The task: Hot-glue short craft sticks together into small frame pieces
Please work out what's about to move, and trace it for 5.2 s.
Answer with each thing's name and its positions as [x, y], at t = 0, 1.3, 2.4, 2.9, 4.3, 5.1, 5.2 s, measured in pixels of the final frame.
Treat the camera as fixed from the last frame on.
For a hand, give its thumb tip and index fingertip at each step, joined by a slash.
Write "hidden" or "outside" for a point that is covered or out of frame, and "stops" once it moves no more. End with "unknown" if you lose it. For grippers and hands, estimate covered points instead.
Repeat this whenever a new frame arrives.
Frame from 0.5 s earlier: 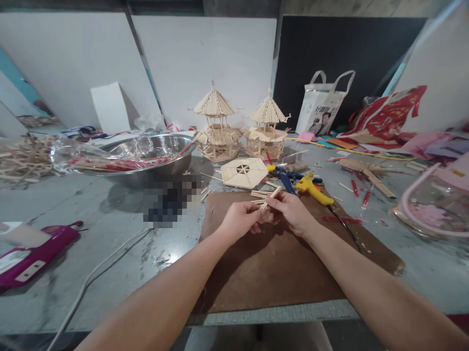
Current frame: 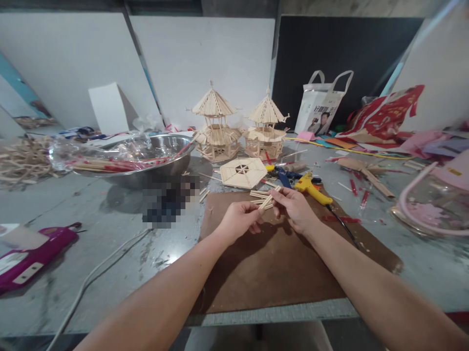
glued craft stick piece: [269, 200] [269, 199] [261, 205] stops
right hand: [271, 192]/[271, 197] [274, 191]/[271, 195] [260, 222]/[258, 219] [275, 207]/[259, 202] stops

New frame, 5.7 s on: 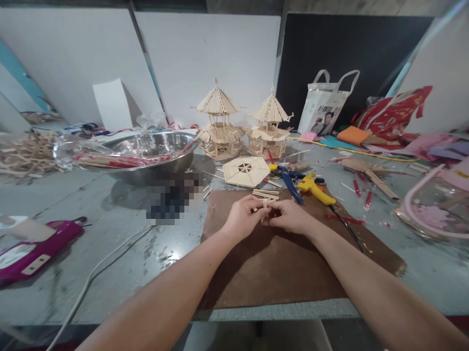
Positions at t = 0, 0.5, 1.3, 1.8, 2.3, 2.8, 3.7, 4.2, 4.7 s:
glued craft stick piece: [267, 205] [266, 205] [265, 203] [264, 200] [262, 197] [262, 196] [261, 196] [263, 196] [257, 193]
left hand: [268, 209]/[270, 212] [267, 210]/[270, 212] [267, 209]/[267, 210] [260, 197]/[258, 197] [254, 194]/[254, 194] [258, 198]/[256, 194] [258, 198]/[257, 195] [256, 194]/[257, 195] [250, 191]/[251, 191]
right hand: [266, 222]/[262, 219] [263, 222]/[259, 219] [263, 221]/[262, 219] [269, 209]/[268, 207] [271, 202]/[268, 196] [272, 201]/[269, 194] [272, 200]/[270, 195] [272, 200]/[270, 194] [291, 186]/[289, 180]

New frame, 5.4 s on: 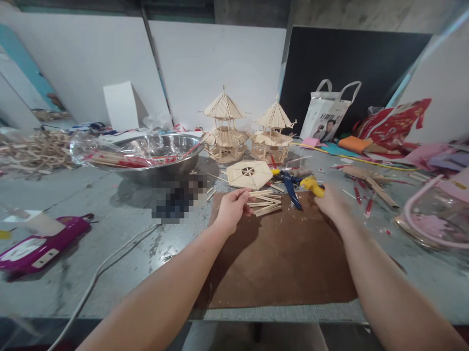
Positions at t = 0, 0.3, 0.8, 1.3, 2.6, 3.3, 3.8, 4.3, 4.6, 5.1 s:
yellow hot glue gun: [313, 186] [315, 177] [285, 196] [282, 197] [285, 194] [290, 192] [293, 189] [295, 188] [295, 188] [303, 183]
right hand: [316, 198]/[320, 187] [308, 186]/[308, 183] [276, 206]/[273, 197] [273, 207]/[271, 198] [276, 205]/[274, 197] [279, 201]/[279, 195] [283, 199]/[284, 195] [285, 198]/[286, 195] [285, 198]/[287, 194] [296, 190]/[298, 188]

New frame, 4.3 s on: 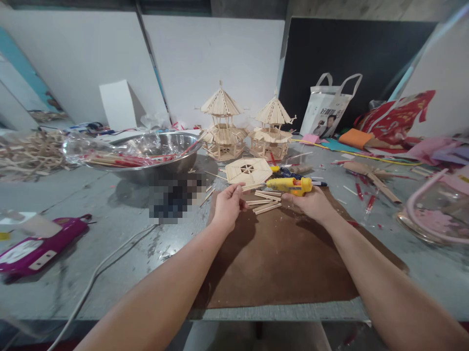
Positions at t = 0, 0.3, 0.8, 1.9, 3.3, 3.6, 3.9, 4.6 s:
yellow hot glue gun: [294, 185] [294, 185] [303, 180] [311, 187] [318, 191] stops
glued craft stick piece: [252, 186] [252, 186] [253, 186] [263, 195] [267, 197] stops
left hand: [243, 187]/[245, 185] [243, 187]/[245, 185] [243, 187]/[245, 184] [254, 195]/[258, 193] [264, 201]/[263, 196] stops
right hand: [284, 195]/[285, 192] [284, 195]/[286, 192] [295, 187]/[297, 185] [307, 191]/[306, 181] [278, 200]/[276, 198] stops

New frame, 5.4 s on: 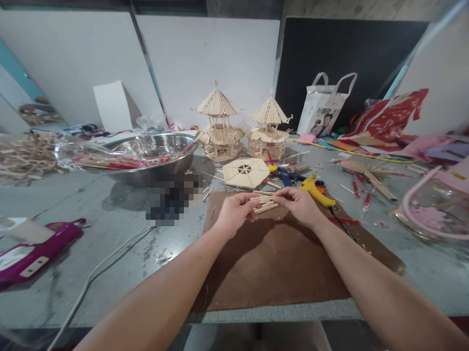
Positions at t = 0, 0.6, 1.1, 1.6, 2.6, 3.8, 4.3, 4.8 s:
glued craft stick piece: [264, 198] [262, 198] [266, 204] [266, 204] [238, 198] stops
left hand: [261, 201]/[260, 197] [261, 205]/[259, 196] [261, 208]/[262, 205] [260, 208]/[262, 207] [235, 201]/[235, 202] [234, 205]/[230, 201] [234, 203]/[230, 205] [234, 201]/[231, 206]

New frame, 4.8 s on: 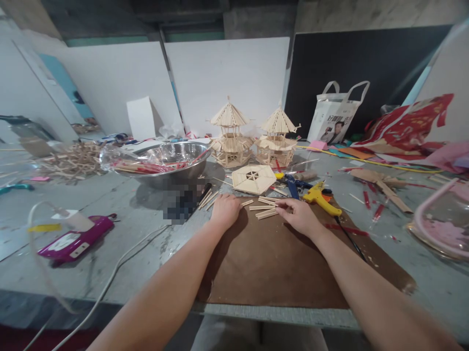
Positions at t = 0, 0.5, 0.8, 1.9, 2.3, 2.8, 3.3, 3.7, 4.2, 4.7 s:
short wooden craft sticks: [210, 200] [210, 200] [210, 200] [210, 200] [210, 200] [211, 199] [209, 200] [211, 200] [210, 197] [226, 194]
left hand: [242, 205]/[238, 209] [241, 204]/[239, 208] [242, 204]/[238, 208] [224, 191]/[223, 193] [212, 201]/[208, 201] [209, 205]/[207, 202] [209, 206]/[208, 202] [211, 205]/[209, 202] [210, 204]/[209, 200] [235, 193]/[235, 199]

